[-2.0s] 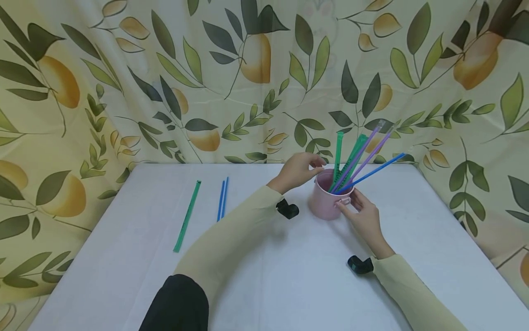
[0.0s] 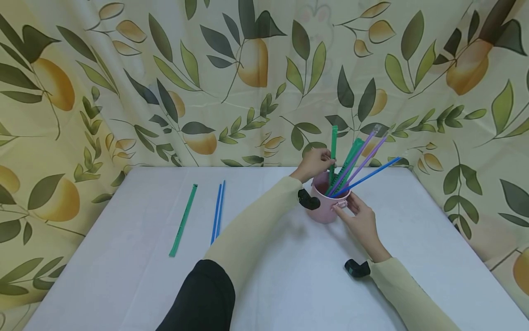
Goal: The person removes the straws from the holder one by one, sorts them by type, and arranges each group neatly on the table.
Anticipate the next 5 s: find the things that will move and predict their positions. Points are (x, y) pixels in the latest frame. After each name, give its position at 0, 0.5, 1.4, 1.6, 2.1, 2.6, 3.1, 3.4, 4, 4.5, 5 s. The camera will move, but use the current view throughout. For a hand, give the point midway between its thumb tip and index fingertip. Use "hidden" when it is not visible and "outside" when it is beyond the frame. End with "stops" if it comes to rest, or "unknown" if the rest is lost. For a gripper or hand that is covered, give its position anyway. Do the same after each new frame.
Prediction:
green wrapped straw: (333, 156) (333, 162) (328, 152) (328, 148) (313, 131) (298, 166) (285, 193) (266, 202) (238, 206) (212, 209) (185, 211)
left hand: (343, 161) (344, 164) (340, 152) (339, 148) (325, 129) (311, 159) (299, 185) (281, 192) (252, 194) (226, 196) (200, 197)

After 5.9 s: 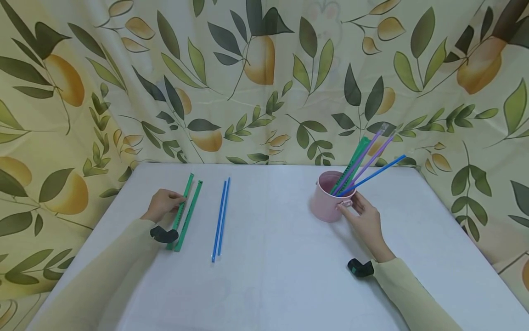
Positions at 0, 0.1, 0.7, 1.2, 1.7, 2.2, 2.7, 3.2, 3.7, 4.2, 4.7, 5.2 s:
left hand: (195, 199) (195, 200) (195, 201) (195, 202) (194, 201) (192, 199) (198, 188) (219, 182) (248, 175) (275, 171) (295, 166) (324, 163)

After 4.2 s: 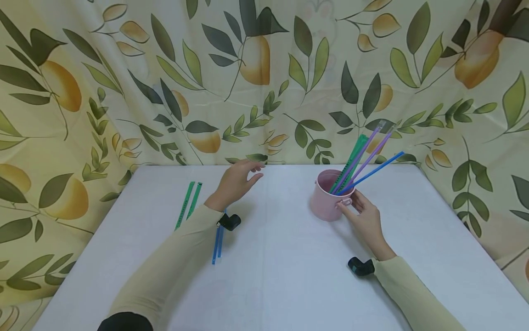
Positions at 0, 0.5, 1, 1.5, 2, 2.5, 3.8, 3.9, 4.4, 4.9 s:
green wrapped straw: (346, 164) (346, 164) (346, 164) (346, 164) (346, 164) (346, 164) (337, 152) (337, 151) (329, 142) (316, 134)
left hand: (273, 171) (293, 166) (322, 162) (343, 163) (354, 169) (352, 170) (345, 156) (345, 154) (340, 142) (325, 130)

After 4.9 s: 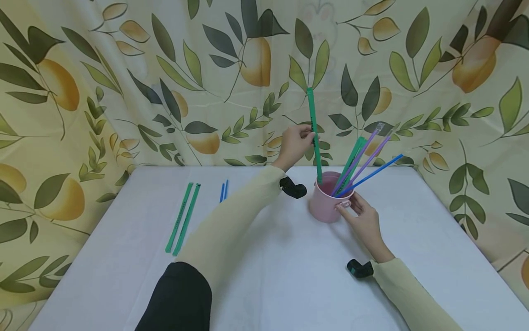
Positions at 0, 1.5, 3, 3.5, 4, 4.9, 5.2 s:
green wrapped straw: (316, 136) (285, 164) (237, 190) (218, 192) (201, 194) (178, 202) (172, 205)
left hand: (325, 132) (295, 161) (248, 183) (229, 184) (212, 185) (189, 195) (183, 201)

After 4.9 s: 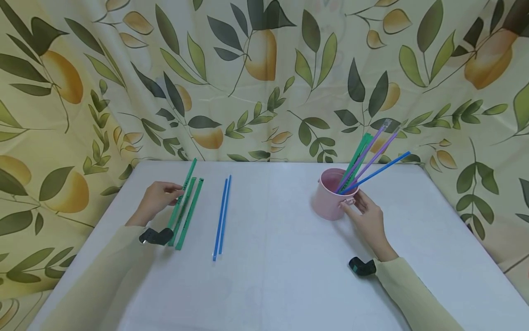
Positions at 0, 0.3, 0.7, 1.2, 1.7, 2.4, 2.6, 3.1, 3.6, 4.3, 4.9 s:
green wrapped straw: (181, 198) (175, 200) (170, 204) (171, 207) (175, 209) stops
left hand: (192, 191) (186, 196) (181, 199) (181, 199) (186, 200) (188, 201) (188, 202) (189, 201) (183, 193) (213, 197) (241, 197)

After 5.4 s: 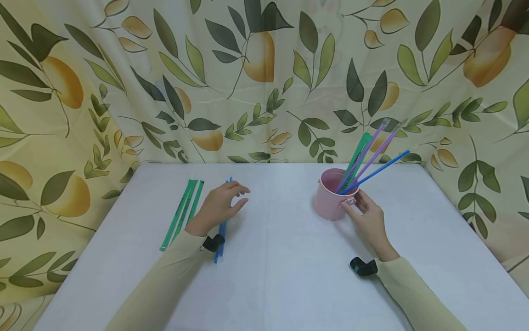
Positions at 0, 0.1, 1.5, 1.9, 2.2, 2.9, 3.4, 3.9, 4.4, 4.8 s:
blue wrapped straw: (376, 172) (376, 172) (376, 172) (376, 172) (376, 172) (376, 172) (376, 173) (375, 163) (373, 149) (359, 132)
left hand: (257, 196) (262, 195) (322, 177) (341, 176) (352, 172) (377, 175) (378, 178) (380, 169) (383, 151) (368, 134)

